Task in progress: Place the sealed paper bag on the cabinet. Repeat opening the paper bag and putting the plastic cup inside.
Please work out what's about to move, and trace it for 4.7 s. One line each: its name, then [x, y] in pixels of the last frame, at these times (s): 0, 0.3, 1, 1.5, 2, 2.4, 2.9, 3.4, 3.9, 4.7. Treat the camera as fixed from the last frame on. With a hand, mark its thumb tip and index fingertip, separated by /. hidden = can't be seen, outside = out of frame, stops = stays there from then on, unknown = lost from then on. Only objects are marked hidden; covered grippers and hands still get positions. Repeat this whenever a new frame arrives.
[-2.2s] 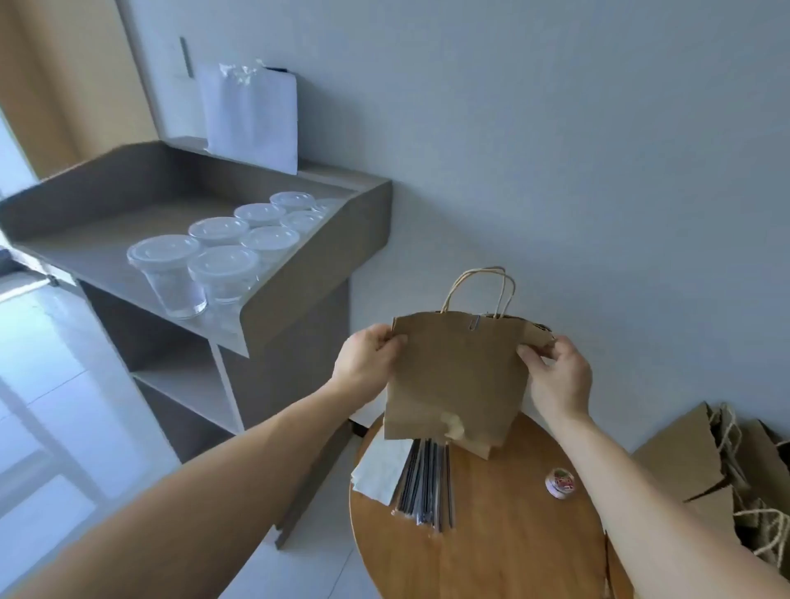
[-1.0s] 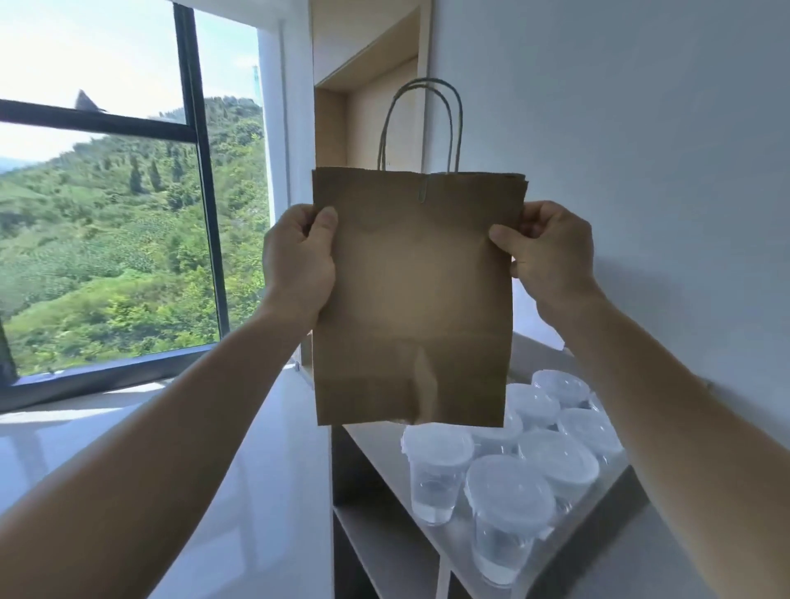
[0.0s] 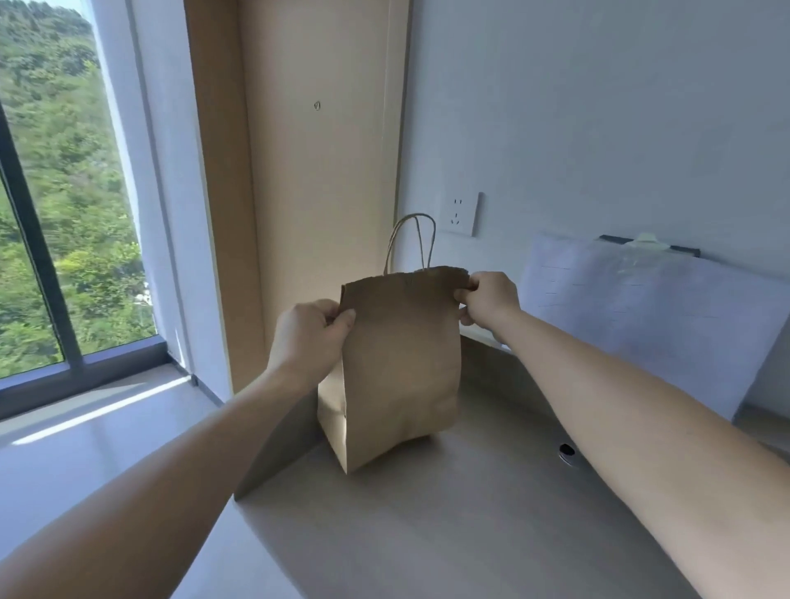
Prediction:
sealed brown paper bag: [395, 367] [402, 369] [409, 364] [395, 345] stops
left hand: [348, 311]/[343, 340] [369, 321]/[366, 342] [379, 320]/[375, 337] [495, 368]/[476, 318] outside unknown
right hand: [464, 296]/[462, 302] [450, 293]/[442, 296] [456, 300]/[460, 290] [523, 365]/[537, 339] outside unknown

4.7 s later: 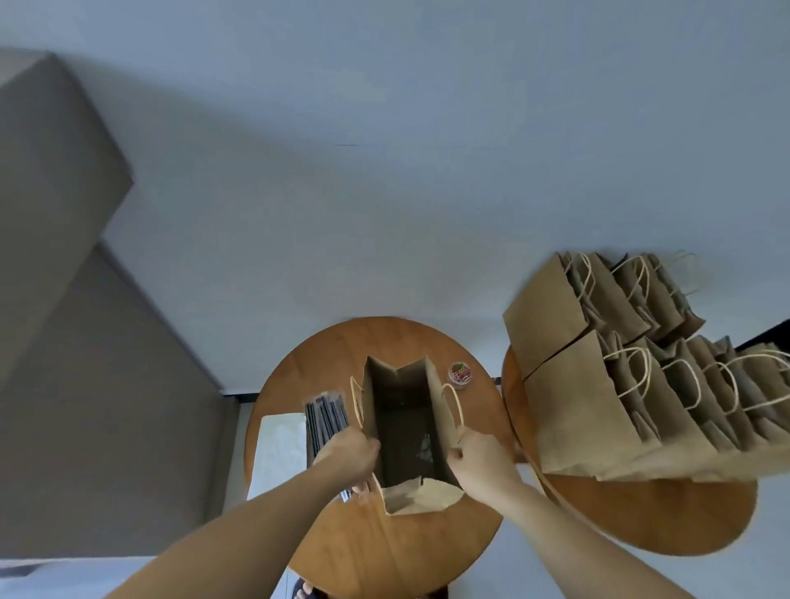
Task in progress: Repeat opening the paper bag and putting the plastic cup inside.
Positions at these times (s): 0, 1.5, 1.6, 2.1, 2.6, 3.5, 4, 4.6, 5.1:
brown paper bag with handles: [411, 436] [467, 447] [474, 469] stops
clear lidded plastic cup: outside outside outside outside outside outside outside [160, 144] [430, 284]
left hand: [369, 440]/[369, 464] [401, 444]/[378, 411] [396, 442]/[381, 401] [344, 338]/[325, 293] [71, 257]/[20, 179] outside outside [189, 98]/[156, 33] [449, 165]/[415, 206]
right hand: [447, 445]/[447, 444] [434, 438]/[451, 413] [437, 425]/[449, 397] [410, 332]/[414, 308] [194, 246]/[210, 213] outside/[27, 136] outside/[45, 136] [140, 170]/[203, 8] [405, 304]/[432, 210]

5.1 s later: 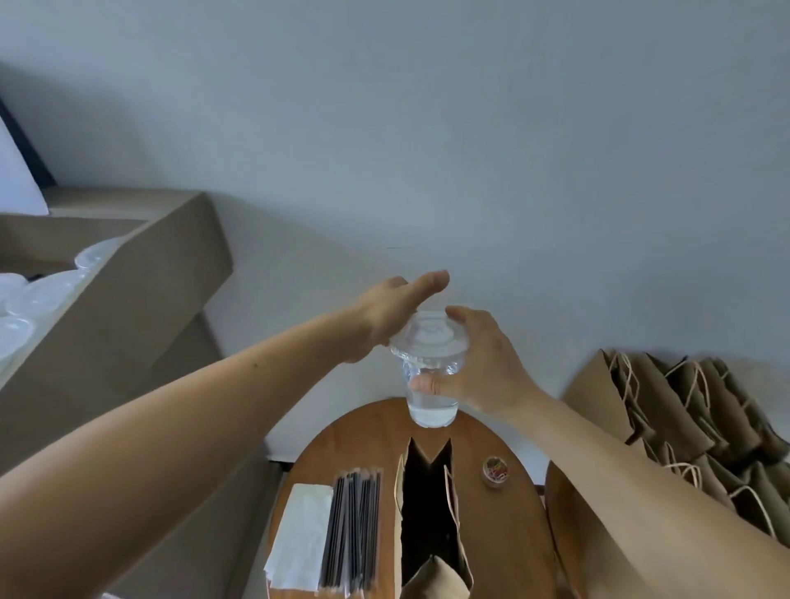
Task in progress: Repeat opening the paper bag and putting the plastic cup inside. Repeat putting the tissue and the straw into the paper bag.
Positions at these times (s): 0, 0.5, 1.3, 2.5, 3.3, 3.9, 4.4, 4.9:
brown paper bag with handles: [431, 525] [431, 525] [416, 542] [444, 536] [443, 543] [437, 543] stops
clear lidded plastic cup: [431, 368] [426, 406] [427, 483] [415, 552] [433, 542] stops
left hand: [446, 273]/[426, 302] [424, 349]/[428, 365] [396, 518]/[388, 539] [389, 532]/[388, 544] [394, 530]/[389, 544] [381, 498]/[375, 491] [398, 507]/[396, 476] [316, 473]/[314, 468]
right hand: [407, 384]/[443, 305] [416, 430]/[423, 348] [418, 506]/[420, 427] [407, 573]/[417, 514] [424, 506]/[428, 511] [416, 453]/[421, 446] [409, 448]/[432, 464] [373, 438]/[379, 445]

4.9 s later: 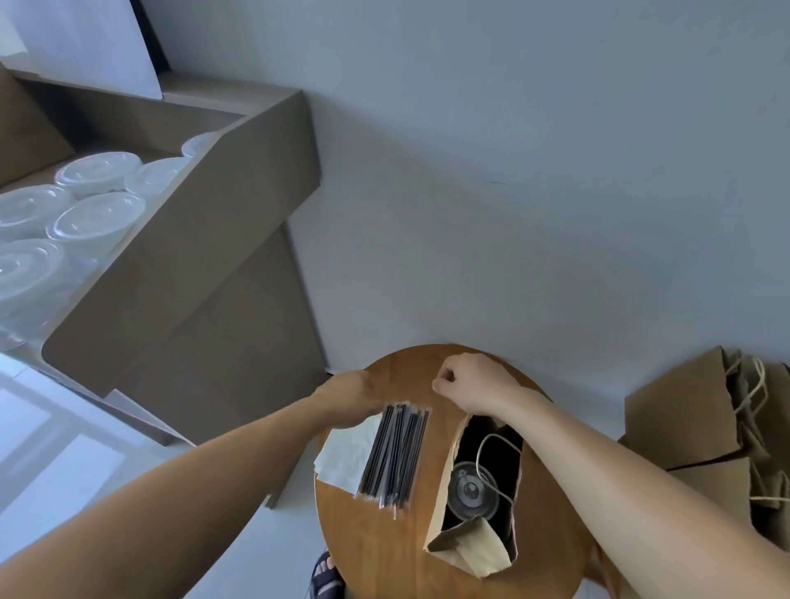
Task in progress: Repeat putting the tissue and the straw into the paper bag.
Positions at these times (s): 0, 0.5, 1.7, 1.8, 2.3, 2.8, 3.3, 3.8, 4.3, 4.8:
white tissue: [347, 455] [347, 455] [358, 440] [356, 441] [361, 410] [390, 338] [480, 341] [506, 392] [480, 431] [463, 492]
wrapped black straw: hidden hidden [401, 451] [400, 453] [387, 386] [380, 334] [469, 333] [513, 382] [469, 427] [468, 490]
left hand: [374, 397]/[372, 392] [329, 409]/[328, 413] [347, 426]/[342, 421] [347, 429]/[341, 421] [352, 393]/[356, 396] [385, 336]/[389, 334] [461, 331]/[471, 332] [463, 431]/[455, 438] [435, 448]/[448, 420] [437, 409]/[441, 419]
right hand: [434, 380]/[440, 388] [369, 426]/[376, 432] [394, 458]/[404, 462] [392, 467]/[402, 471] [371, 414]/[371, 419] [370, 364]/[378, 364] [463, 341]/[472, 338] [506, 384]/[515, 385] [472, 447]/[476, 438] [473, 490]/[478, 487]

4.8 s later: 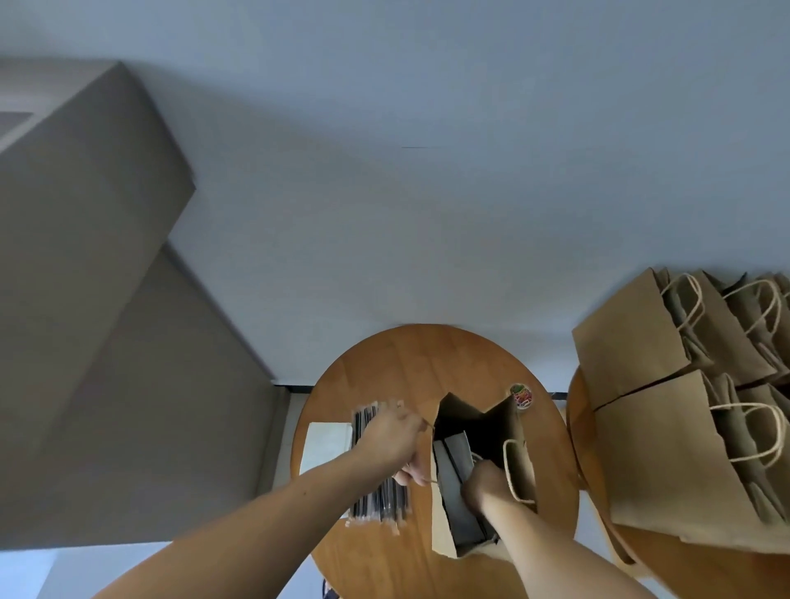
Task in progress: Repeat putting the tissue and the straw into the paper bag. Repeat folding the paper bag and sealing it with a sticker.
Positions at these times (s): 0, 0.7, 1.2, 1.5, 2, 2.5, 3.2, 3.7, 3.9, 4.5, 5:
brown paper bag with handles: [481, 475] [475, 481] [467, 479] [466, 477] [491, 491] [487, 485] [495, 479] [502, 480] stops
left hand: [415, 424]/[422, 431] [467, 474]/[443, 435] [495, 509]/[481, 475] [489, 505]/[470, 506] [475, 469]/[476, 480] [458, 459]/[447, 464] [494, 433]/[474, 441] [492, 431]/[469, 445] [491, 431]/[475, 443] stops
right hand: [469, 483]/[471, 474] [507, 385]/[518, 389] [489, 448]/[471, 454] [488, 465]/[470, 458] [527, 456]/[528, 456] [527, 453]/[547, 462] [546, 395]/[539, 400] [527, 398]/[518, 388] [526, 398]/[516, 392] [522, 404]/[509, 390] [519, 400]/[513, 392]

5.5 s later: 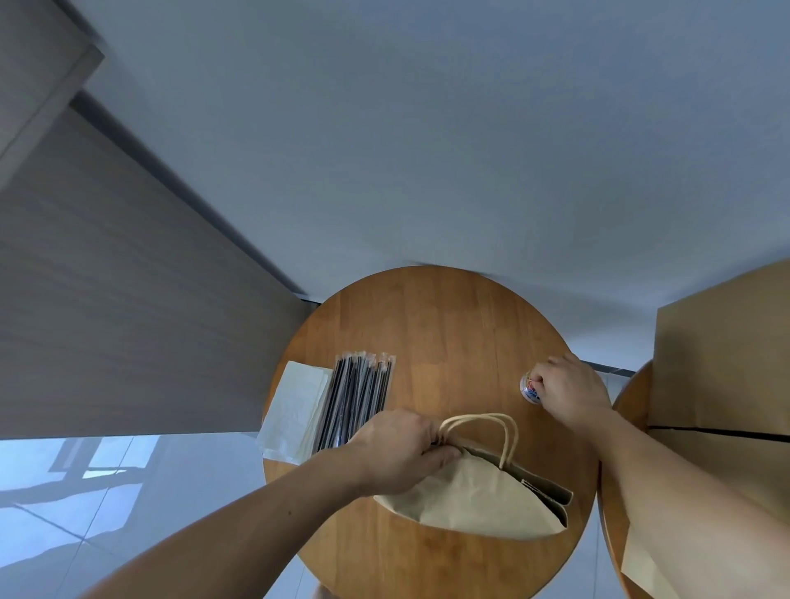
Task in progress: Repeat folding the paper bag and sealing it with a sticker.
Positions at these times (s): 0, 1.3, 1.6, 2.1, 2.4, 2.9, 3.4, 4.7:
brown paper bag with handles: [476, 492] [471, 507] [463, 509] [452, 518] [447, 524] [448, 523] [442, 524] [442, 529]
red paper clip: hidden hidden hidden [519, 468] [494, 475] [486, 489] [478, 514] hidden
left hand: [454, 446]/[429, 461] [452, 456]/[424, 467] [453, 452]/[428, 468] [446, 462]/[434, 459] [441, 466]/[427, 466] [442, 467]/[426, 463] [448, 459]/[435, 456] [460, 461]/[427, 482]
right hand: [537, 383]/[535, 380] [545, 369]/[548, 371] [535, 409]/[547, 398] [499, 488]/[511, 449] [482, 487]/[490, 453] [477, 502]/[495, 461] [465, 520]/[462, 495] [473, 472]/[474, 465]

